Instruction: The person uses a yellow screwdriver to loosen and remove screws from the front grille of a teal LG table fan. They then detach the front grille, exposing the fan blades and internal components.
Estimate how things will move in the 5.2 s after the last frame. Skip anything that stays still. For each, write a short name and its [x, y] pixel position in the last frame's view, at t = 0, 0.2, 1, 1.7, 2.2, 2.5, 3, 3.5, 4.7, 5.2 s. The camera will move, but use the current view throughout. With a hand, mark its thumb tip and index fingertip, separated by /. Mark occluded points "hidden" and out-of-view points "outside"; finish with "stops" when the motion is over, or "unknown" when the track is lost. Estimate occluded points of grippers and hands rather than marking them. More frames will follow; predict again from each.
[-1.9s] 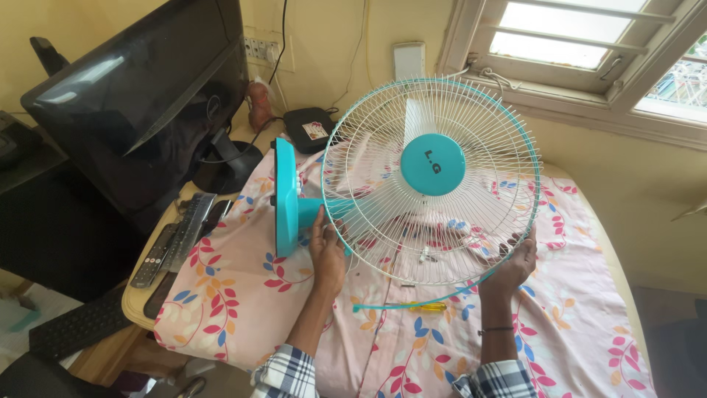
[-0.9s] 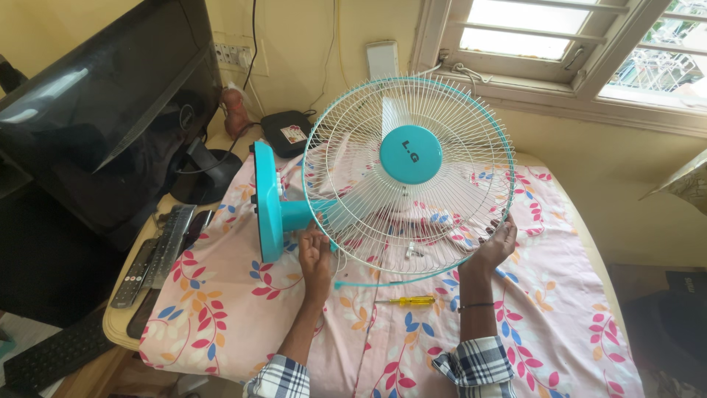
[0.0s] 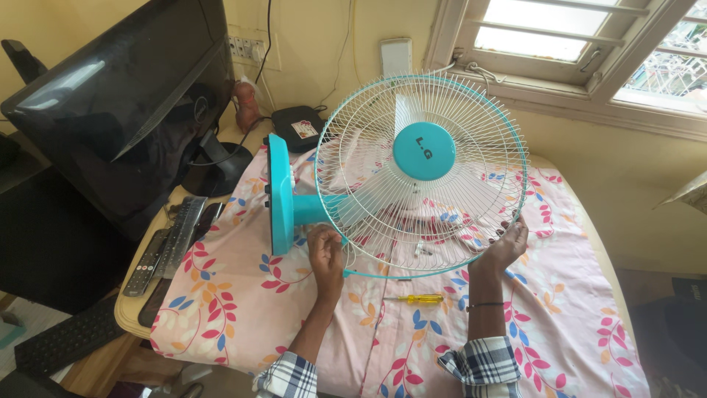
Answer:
teal LG table fan: [407, 175] [407, 174] [407, 173] [407, 173] [405, 175] [406, 178] [406, 174] [403, 173] [402, 166] [400, 159]
small metal screw: [404, 280] [404, 280] [404, 280] [404, 280] [404, 280] [404, 280] [404, 280] [402, 286] [434, 247] [399, 237]
left hand: [339, 238]/[337, 234] [336, 243]/[339, 238] [353, 261]/[342, 242] [349, 246]/[336, 234] [336, 241]/[324, 234] [325, 233]/[315, 227] [332, 232]/[321, 227] [364, 251]/[350, 237] [404, 238]/[392, 228] [368, 225]/[364, 218]
right hand: [518, 225]/[514, 210] [517, 225]/[513, 209] [516, 225]/[511, 210] [516, 227]/[512, 214] [514, 242]/[505, 233] [498, 262]/[492, 252] [438, 284]/[437, 276] [408, 287]/[408, 285] [440, 251]/[441, 244] [408, 239]/[410, 230]

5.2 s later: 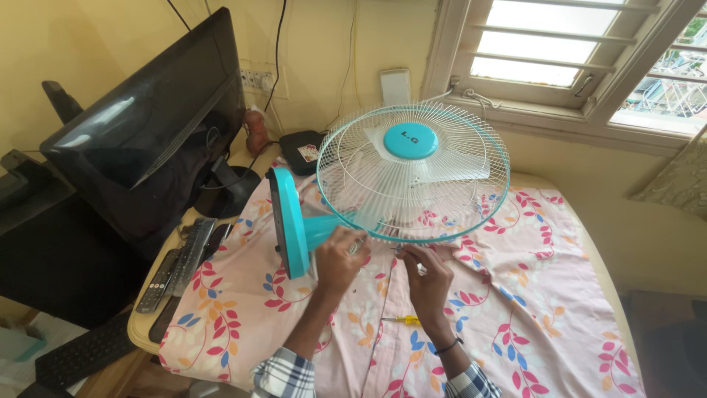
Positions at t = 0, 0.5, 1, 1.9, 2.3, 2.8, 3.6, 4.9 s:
left hand: [368, 240]/[364, 233] [340, 219]/[327, 201] [337, 224]/[335, 216] [344, 227]/[335, 216] stops
right hand: [405, 253]/[407, 245] [359, 235]/[359, 229] [349, 233]/[349, 229] [354, 235]/[357, 234] [353, 233]/[358, 234] [353, 233]/[356, 236] [359, 239]/[353, 232] [364, 236]/[351, 223]

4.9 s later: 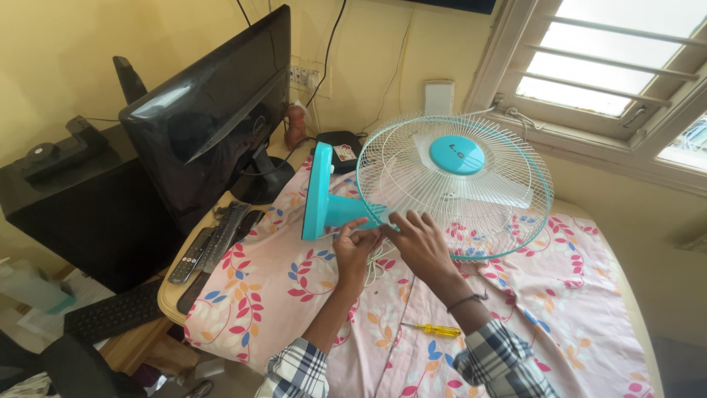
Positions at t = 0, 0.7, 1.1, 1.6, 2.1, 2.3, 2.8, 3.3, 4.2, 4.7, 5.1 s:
left hand: [376, 232]/[368, 221] [393, 240]/[396, 239] [395, 240]/[399, 243] [401, 240]/[402, 244] [423, 253]/[426, 256] [418, 241]/[420, 246] [413, 238]/[415, 243] [416, 242]/[418, 245] [402, 238]/[405, 240] [407, 257]/[410, 260] [408, 254]/[411, 257]
right hand: [396, 241]/[385, 226] [412, 248]/[408, 234] [412, 250]/[414, 235] [414, 249]/[421, 226] [456, 290]/[468, 282] [438, 313]/[441, 309] [381, 303]/[382, 295] [403, 308]/[406, 304] [445, 269]/[446, 263] [440, 281]/[446, 274] [434, 273]/[439, 270]

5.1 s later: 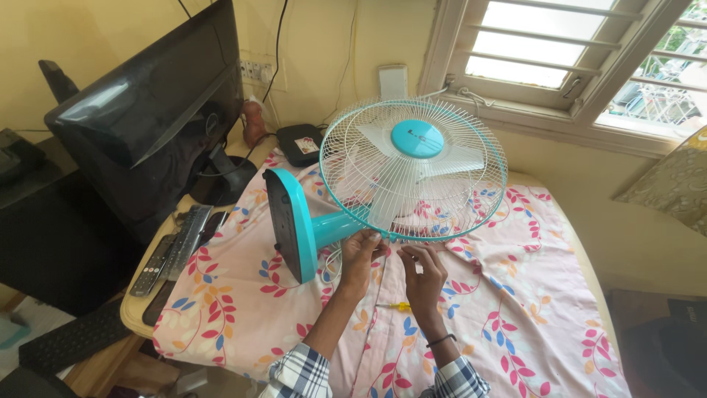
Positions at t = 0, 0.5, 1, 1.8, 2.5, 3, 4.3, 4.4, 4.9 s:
left hand: [376, 236]/[380, 239] [376, 235]/[381, 239] [383, 238]/[387, 241] [392, 241]/[396, 244] stops

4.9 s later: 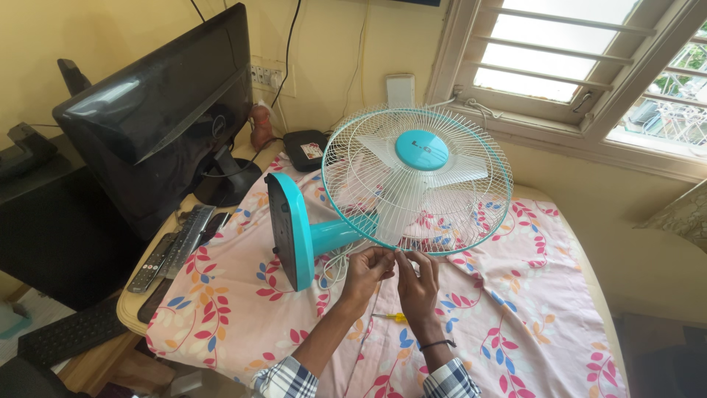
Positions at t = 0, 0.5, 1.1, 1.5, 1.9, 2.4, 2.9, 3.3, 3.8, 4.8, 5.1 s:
left hand: [392, 254]/[397, 256] [378, 252]/[380, 252] [387, 251]/[371, 258] [387, 249]/[373, 259] [387, 256]/[377, 257] [387, 257]/[380, 254] [386, 259]/[375, 254] [388, 258]/[389, 253] [389, 256]/[392, 253] [388, 260]/[376, 254] [386, 261]/[378, 255]

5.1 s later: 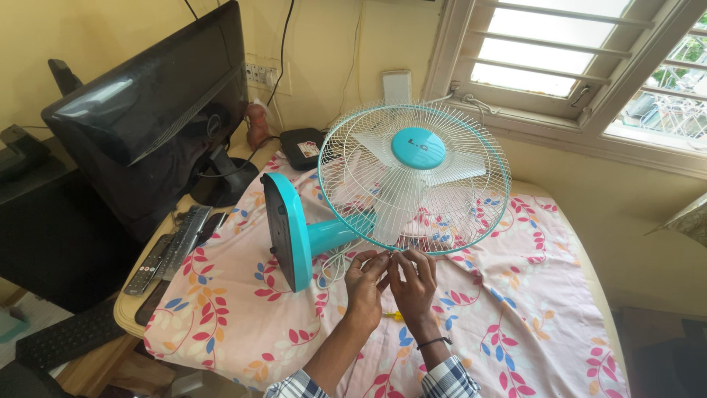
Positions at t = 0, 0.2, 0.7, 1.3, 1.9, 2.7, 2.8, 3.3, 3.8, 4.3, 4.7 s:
left hand: [383, 259]/[375, 253] [381, 257]/[375, 253] [383, 257]/[375, 251] [385, 255]/[379, 253] [384, 256]/[376, 253] [385, 257]/[376, 254] [385, 258]/[376, 253] [383, 256]/[376, 253] [384, 257]/[376, 253] [378, 252]/[386, 259] [385, 257]/[391, 256]

